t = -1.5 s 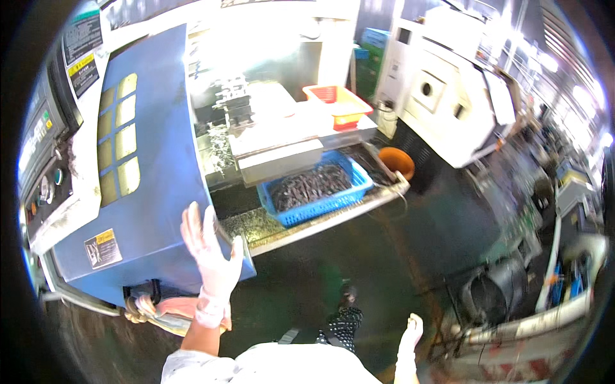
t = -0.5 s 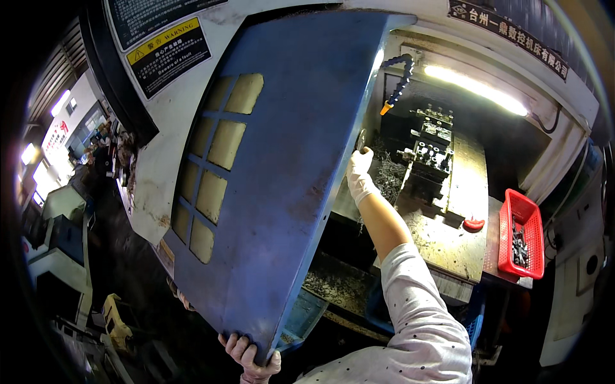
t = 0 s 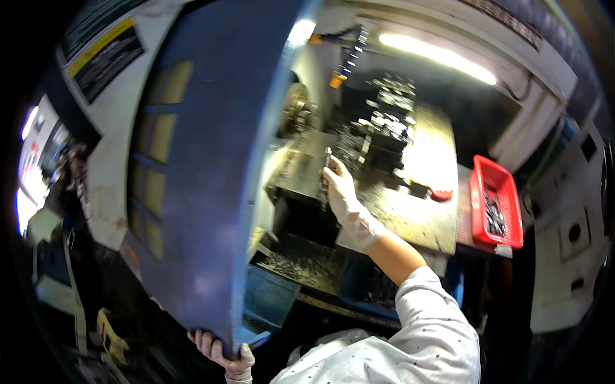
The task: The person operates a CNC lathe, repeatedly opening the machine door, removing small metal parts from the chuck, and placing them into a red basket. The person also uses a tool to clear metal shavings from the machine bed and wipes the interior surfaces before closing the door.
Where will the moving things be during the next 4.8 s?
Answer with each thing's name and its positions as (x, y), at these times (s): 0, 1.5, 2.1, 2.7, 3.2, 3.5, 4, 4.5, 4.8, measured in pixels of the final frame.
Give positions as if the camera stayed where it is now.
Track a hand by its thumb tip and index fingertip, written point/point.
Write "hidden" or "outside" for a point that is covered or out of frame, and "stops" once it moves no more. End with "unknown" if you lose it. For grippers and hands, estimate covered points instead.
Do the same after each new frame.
air blow gun with bent nozzle and hose: hidden (470, 297) (370, 238) (315, 183) (321, 171) (301, 164) (449, 251) hidden hidden
left hand: (241, 347)/(212, 338) (199, 317)/(173, 309) (233, 327)/(211, 323) (249, 330)/(232, 327) (248, 331)/(231, 327) (242, 331)/(225, 329) (217, 333)/(199, 333) (200, 322)/(171, 320) (204, 320)/(173, 316)
right hand: (322, 168)/(325, 156) (456, 298)/(462, 294) (344, 200)/(335, 203) (320, 163)/(318, 171) (322, 153)/(320, 160) (300, 152)/(299, 160) (386, 222)/(386, 215) (435, 282)/(442, 272) (392, 280)/(391, 275)

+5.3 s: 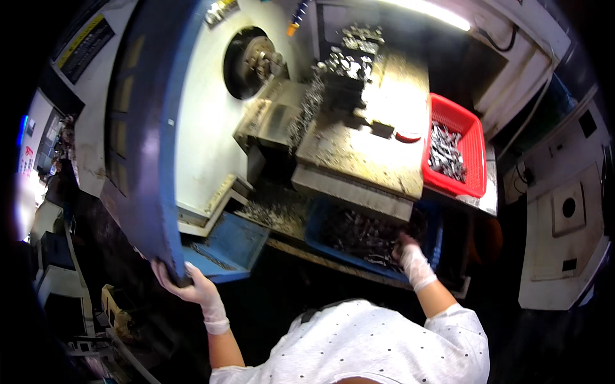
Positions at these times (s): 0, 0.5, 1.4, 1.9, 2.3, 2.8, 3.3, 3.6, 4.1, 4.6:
dark metal lever blank: (401, 237) (286, 73) (289, 70) hidden hidden hidden hidden hidden hidden hidden
left hand: (181, 264)/(158, 264) (195, 276)/(176, 276) (200, 279)/(183, 279) (202, 283)/(184, 285) (203, 288)/(186, 289) (206, 281)/(188, 279) (127, 239)/(102, 233) (77, 165)/(71, 150) (73, 163)/(61, 151) (93, 169)/(65, 165)
right hand: (391, 225)/(388, 221) (280, 80)/(289, 72) (279, 78)/(283, 70) (279, 79)/(289, 67) (281, 84)/(288, 68) (267, 69)/(282, 66) (290, 69)/(304, 65) (290, 70)/(303, 66) (285, 73)/(298, 68) (231, 111)/(241, 98)

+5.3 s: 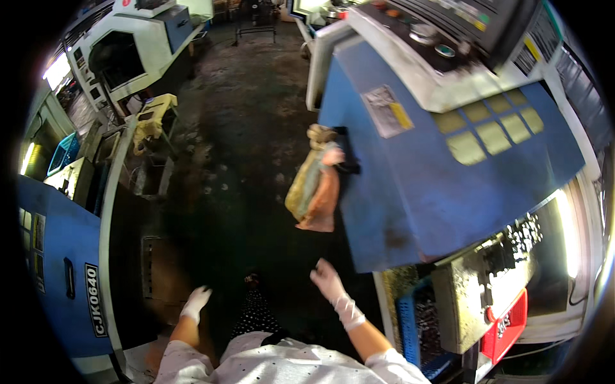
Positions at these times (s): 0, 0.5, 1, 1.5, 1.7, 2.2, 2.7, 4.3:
left hand: (211, 295)/(208, 291) (194, 225)/(194, 223) (190, 176)/(190, 178) (189, 144)/(188, 150) (234, 81)/(234, 84) (292, 17)/(293, 13) (289, 10)/(287, 4) (287, 7)/(284, 2)
right hand: (311, 272)/(318, 260) (356, 195)/(362, 196) (344, 187)/(344, 192) (294, 90)/(293, 93) (305, 70)/(303, 71) (307, 24)/(307, 25) (355, 20)/(353, 22) (341, 81)/(351, 83)

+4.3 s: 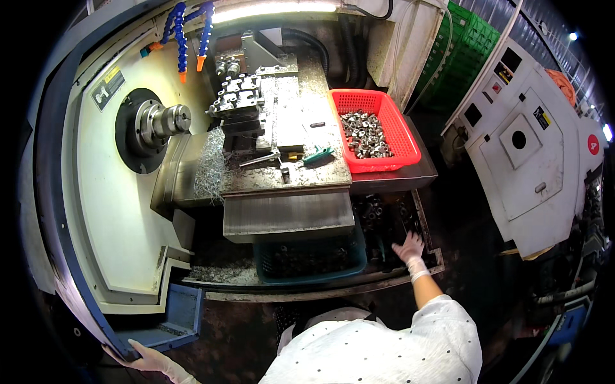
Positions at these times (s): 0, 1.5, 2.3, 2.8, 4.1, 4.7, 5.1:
green-trigger air blow gun with hose: (396, 228) (202, 131) (394, 229) hidden hidden hidden hidden
small metal fitting blank: hidden hidden hidden (333, 256) (195, 107) hidden hidden
left hand: (121, 342)/(103, 348) (141, 334)/(117, 338) (123, 337)/(101, 345) (122, 343)/(101, 350) (144, 348)/(120, 354) unknown
right hand: (396, 242)/(413, 229) (199, 132)/(189, 147) (384, 241)/(391, 235) (336, 261)/(332, 257) (192, 111)/(203, 106) (196, 106)/(205, 108) (196, 110)/(205, 112)

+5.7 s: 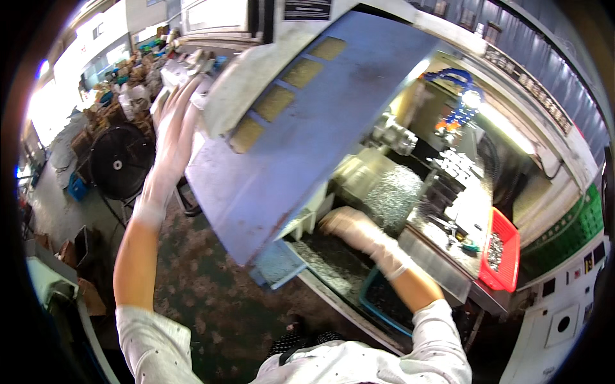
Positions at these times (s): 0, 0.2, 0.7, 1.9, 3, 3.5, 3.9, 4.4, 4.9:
left hand: (193, 106)/(197, 85) (196, 296)/(189, 283) outside unknown
right hand: (333, 227)/(328, 223) (293, 329)/(286, 322) (204, 331)/(207, 328) unknown

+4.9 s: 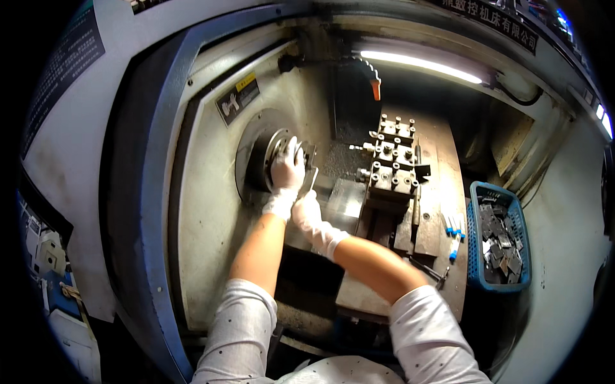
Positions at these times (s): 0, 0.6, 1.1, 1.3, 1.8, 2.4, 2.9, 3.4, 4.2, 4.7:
L-shaped hex key: (313, 181) (317, 179) (318, 185) (330, 180) (322, 181) (314, 185) (317, 183) (324, 186) (321, 174) (318, 130)
round steel lathe chuck fixture: (297, 162) (299, 157) (302, 160) (312, 156) (298, 159) (295, 160) (298, 159) (301, 159) (293, 160) (294, 161)
left hand: (301, 149)/(296, 138) (307, 143)/(304, 133) (309, 141)/(306, 144) (323, 134)/(320, 138) (308, 135)/(300, 122) (306, 138)/(303, 137) (308, 137)/(306, 141) (312, 142)/(310, 145) (304, 141)/(301, 137) (304, 141)/(301, 138)
right hand: (302, 195)/(305, 196) (298, 199)/(299, 205) (300, 210)/(310, 209) (316, 206)/(322, 197) (313, 197)/(324, 195) (306, 200)/(316, 202) (308, 195)/(314, 199) (321, 198)/(323, 194) (318, 178)/(320, 180) (315, 134)/(317, 136)

